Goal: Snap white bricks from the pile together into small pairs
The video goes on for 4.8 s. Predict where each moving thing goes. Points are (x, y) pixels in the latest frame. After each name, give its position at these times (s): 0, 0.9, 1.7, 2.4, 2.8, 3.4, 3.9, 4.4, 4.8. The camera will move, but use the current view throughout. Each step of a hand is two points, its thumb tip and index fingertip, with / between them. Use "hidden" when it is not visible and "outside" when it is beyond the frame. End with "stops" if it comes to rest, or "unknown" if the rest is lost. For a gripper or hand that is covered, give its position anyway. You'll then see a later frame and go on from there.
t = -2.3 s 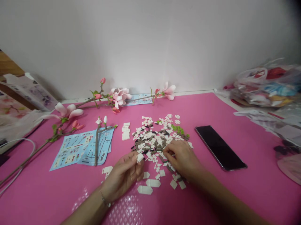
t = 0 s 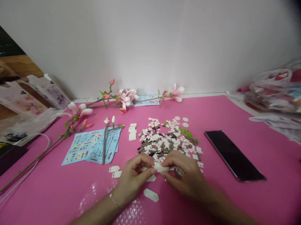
small white brick assembly: (156, 166) (158, 171) (156, 170) (156, 177) (158, 181) (154, 170) (153, 177) (153, 180) (156, 179)
white petal-shaped brick: (162, 168) (165, 171) (162, 170) (160, 178) (162, 180) (159, 176) (159, 185) (160, 189) (161, 186)
left hand: (157, 168)/(153, 167) (157, 173)/(160, 171) (157, 172)/(154, 176) (161, 183)/(161, 177) (165, 187)/(163, 181) (158, 174)/(158, 164) (160, 189)/(160, 176) (164, 191)/(159, 185) (163, 193)/(161, 177)
right hand: (163, 168)/(164, 170) (165, 171)/(161, 173) (162, 172)/(162, 167) (161, 175)/(164, 179) (159, 182)/(159, 183) (161, 175)/(167, 184) (160, 182)/(163, 201) (160, 193)/(157, 209) (161, 199)/(169, 199)

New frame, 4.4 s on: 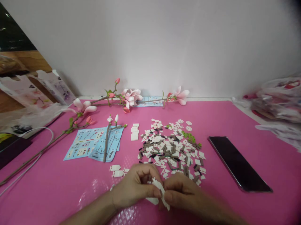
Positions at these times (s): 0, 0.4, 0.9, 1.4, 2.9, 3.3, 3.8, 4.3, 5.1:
small white brick assembly: (155, 182) (158, 182) (156, 181) (157, 181) (153, 170) (152, 186) (141, 185) stops
white petal-shaped brick: (161, 192) (162, 189) (160, 186) (160, 186) (160, 172) (159, 186) (148, 187) stops
white petal-shaped brick: hidden hidden hidden hidden (150, 179) (150, 179) (147, 175) (155, 178) (157, 180)
left hand: (166, 195)/(161, 188) (165, 197)/(163, 180) (165, 192)/(158, 189) (164, 191)/(159, 190) (157, 168)/(155, 171) (128, 146)/(131, 152) (133, 148)/(134, 156) (136, 150)/(137, 158) (136, 150)/(137, 159)
right hand: (162, 196)/(158, 213) (163, 202)/(170, 203) (157, 196)/(172, 199) (158, 193)/(172, 198) (166, 175)/(164, 173) (162, 183)/(167, 187) (156, 176)/(153, 180) (162, 178)/(162, 181) (178, 160)/(174, 163)

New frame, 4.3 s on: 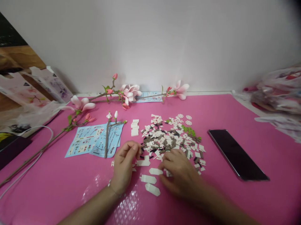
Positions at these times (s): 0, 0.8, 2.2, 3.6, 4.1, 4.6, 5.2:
small white clip plate: hidden hidden (163, 177) (137, 143) (148, 153) (156, 162) (156, 162)
left hand: (137, 145)/(139, 153) (137, 145)/(138, 154) (167, 183)/(165, 181) (139, 144)/(138, 139) (149, 153)/(148, 150) (157, 164)/(157, 160) (157, 164)/(156, 160)
right hand: (164, 171)/(163, 174) (179, 153)/(174, 156) (170, 177)/(169, 183) (182, 147)/(174, 145) (171, 154)/(170, 157) (173, 152)/(174, 158) (171, 155)/(171, 158)

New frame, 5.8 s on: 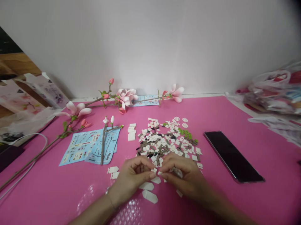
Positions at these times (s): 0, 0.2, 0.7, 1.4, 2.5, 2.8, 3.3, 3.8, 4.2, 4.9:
small white clip plate: (154, 171) (155, 172) (156, 174) (159, 178) (156, 176) (156, 177) (154, 170) (147, 157) (149, 158) (151, 159)
small white brick: (160, 173) (159, 173) (158, 175) (161, 178) (158, 177) (158, 178) (156, 171) (148, 157) (150, 159) (152, 159)
left hand: (158, 172)/(154, 171) (160, 176)/(155, 174) (161, 177)/(156, 176) (160, 178)/(160, 182) (158, 175)/(159, 181) (157, 177)/(160, 183) (154, 169)/(157, 171) (146, 158)/(147, 154) (148, 160)/(149, 154) (150, 161)/(152, 156)
right hand: (161, 173)/(161, 175) (159, 174)/(161, 176) (161, 174)/(163, 178) (164, 175)/(162, 181) (163, 176)/(162, 183) (161, 177)/(165, 184) (163, 172)/(159, 176) (188, 149)/(182, 145) (188, 148)/(185, 150) (181, 150)/(180, 152)

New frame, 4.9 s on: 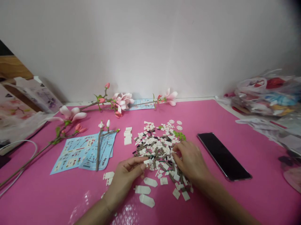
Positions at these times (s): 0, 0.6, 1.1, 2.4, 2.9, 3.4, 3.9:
small white clip plate: (147, 162) (150, 167) (152, 169) (153, 175) (152, 177) (154, 177) (153, 174)
small white brick: (149, 162) (151, 166) (153, 169) (154, 175) (153, 177) (155, 177) (154, 174)
small white tile: (173, 152) (165, 171) (156, 173) (155, 176) (155, 178) (157, 177) (156, 175)
left hand: (147, 164)/(148, 159) (152, 168)/(152, 165) (153, 171)/(153, 168) (154, 177)/(156, 175) (154, 177)/(156, 176) (156, 178)/(153, 182) (155, 175)/(152, 177)
right hand: (176, 152)/(175, 154) (167, 169)/(167, 172) (160, 172)/(158, 175) (157, 176)/(160, 181) (155, 178)/(158, 178) (157, 176)/(159, 180) (157, 174)/(158, 178)

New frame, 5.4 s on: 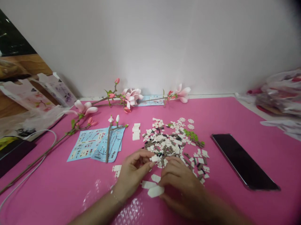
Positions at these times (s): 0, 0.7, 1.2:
white petal-shaped brick: (156, 191) (163, 166) (162, 169)
small white clip plate: (154, 159) (157, 166) (157, 169)
left hand: (154, 161)/(154, 156) (161, 170)/(159, 164) (160, 171)/(158, 166)
right hand: (163, 188)/(161, 189) (169, 168)/(168, 169) (168, 170)/(169, 172)

